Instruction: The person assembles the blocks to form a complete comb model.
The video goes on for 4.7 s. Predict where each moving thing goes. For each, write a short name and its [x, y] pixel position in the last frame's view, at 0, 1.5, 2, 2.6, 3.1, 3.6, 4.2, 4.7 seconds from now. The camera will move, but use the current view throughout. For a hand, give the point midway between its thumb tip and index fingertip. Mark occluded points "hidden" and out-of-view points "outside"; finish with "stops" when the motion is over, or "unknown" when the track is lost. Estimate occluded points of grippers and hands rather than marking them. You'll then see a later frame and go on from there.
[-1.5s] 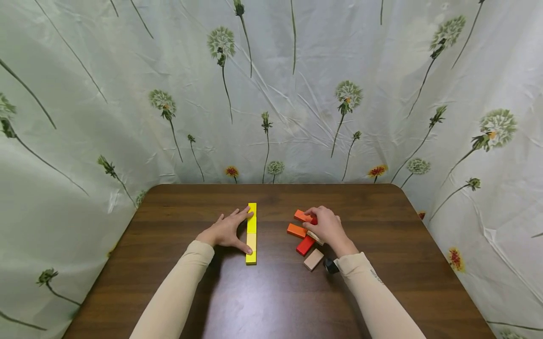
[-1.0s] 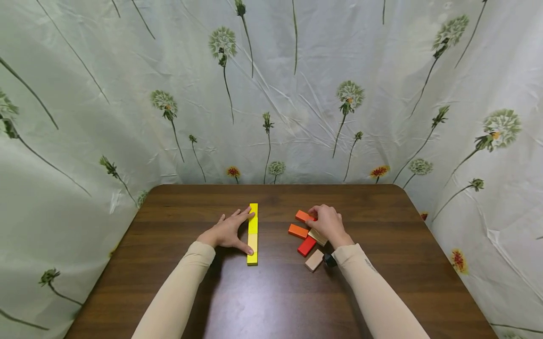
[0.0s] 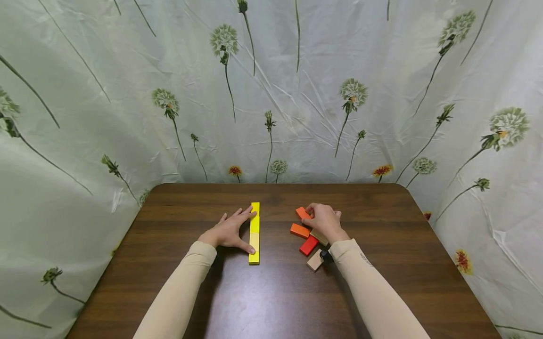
red-orange block: [303, 215] [301, 215] [301, 215] [301, 215] [304, 216] [303, 214] [288, 232] [275, 252]
right hand: [302, 218] [301, 217] [301, 217] [302, 218] [304, 218] [304, 216] [288, 234] [276, 255]

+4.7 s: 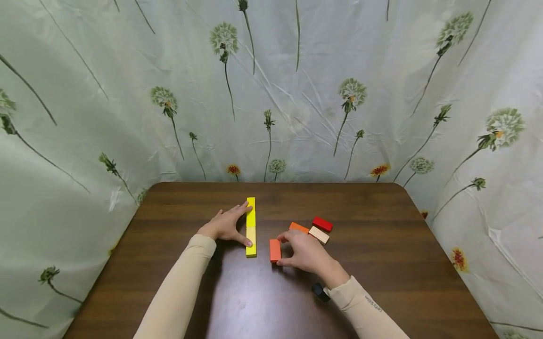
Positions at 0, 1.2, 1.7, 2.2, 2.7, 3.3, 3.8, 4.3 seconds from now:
red-orange block: [275, 250] [254, 269] [252, 266] stops
right hand: [275, 254] [254, 272] [252, 270] stops

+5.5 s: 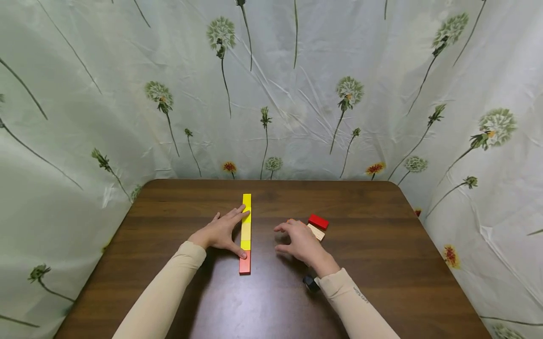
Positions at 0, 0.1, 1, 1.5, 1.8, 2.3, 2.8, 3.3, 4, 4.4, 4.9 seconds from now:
orange block: [294, 227] [294, 227] [294, 227] [288, 226] [286, 227] [283, 231] [281, 232] [279, 231] [276, 242] [267, 259] [257, 285]
right hand: [272, 242] [279, 236] [295, 229] [289, 230] [286, 232] [280, 233] [280, 235] [279, 235] [276, 247] [267, 264] [257, 289]

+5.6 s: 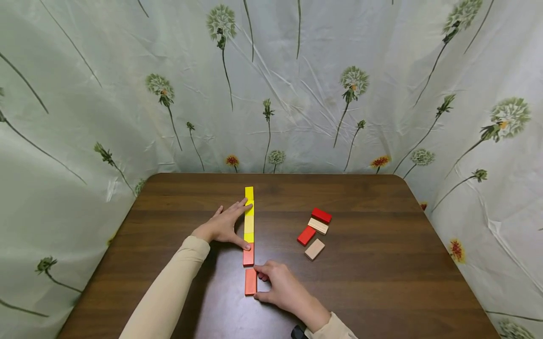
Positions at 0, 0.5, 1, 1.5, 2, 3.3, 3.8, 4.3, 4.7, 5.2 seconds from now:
right hand: [251, 286] [250, 281] [249, 280] [248, 281] [249, 281] [283, 244] [320, 219] [325, 221] stops

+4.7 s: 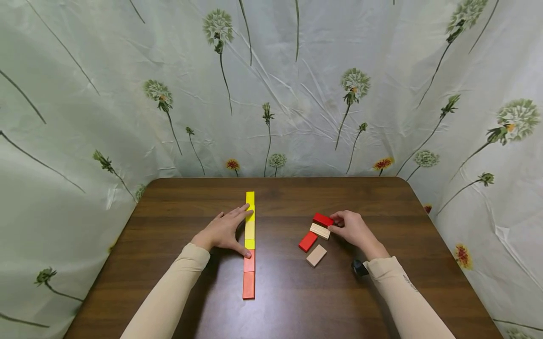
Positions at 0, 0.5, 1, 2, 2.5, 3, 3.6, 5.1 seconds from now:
dark red block: [323, 220] [323, 220] [323, 217] [282, 204] [271, 201] [267, 201] stops
right hand: [328, 226] [329, 224] [330, 221] [288, 207] [276, 202] [271, 201] stops

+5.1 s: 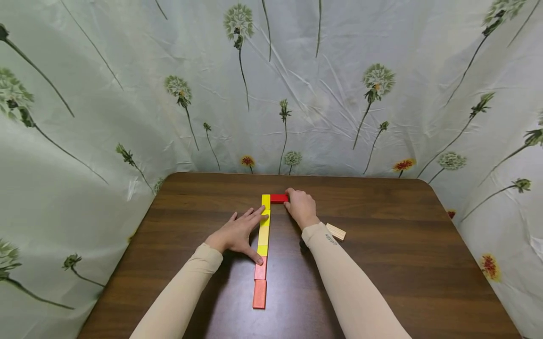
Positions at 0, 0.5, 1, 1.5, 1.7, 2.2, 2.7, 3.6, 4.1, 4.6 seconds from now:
pale wooden block: [336, 232] [336, 232] [336, 232] [336, 232] [336, 232] [336, 232] [335, 233] [338, 229] [335, 224] [311, 216]
right hand: [283, 199] [293, 203] [319, 214] [335, 222] [335, 224] [335, 230] [335, 232] [339, 232] [338, 226] [314, 218]

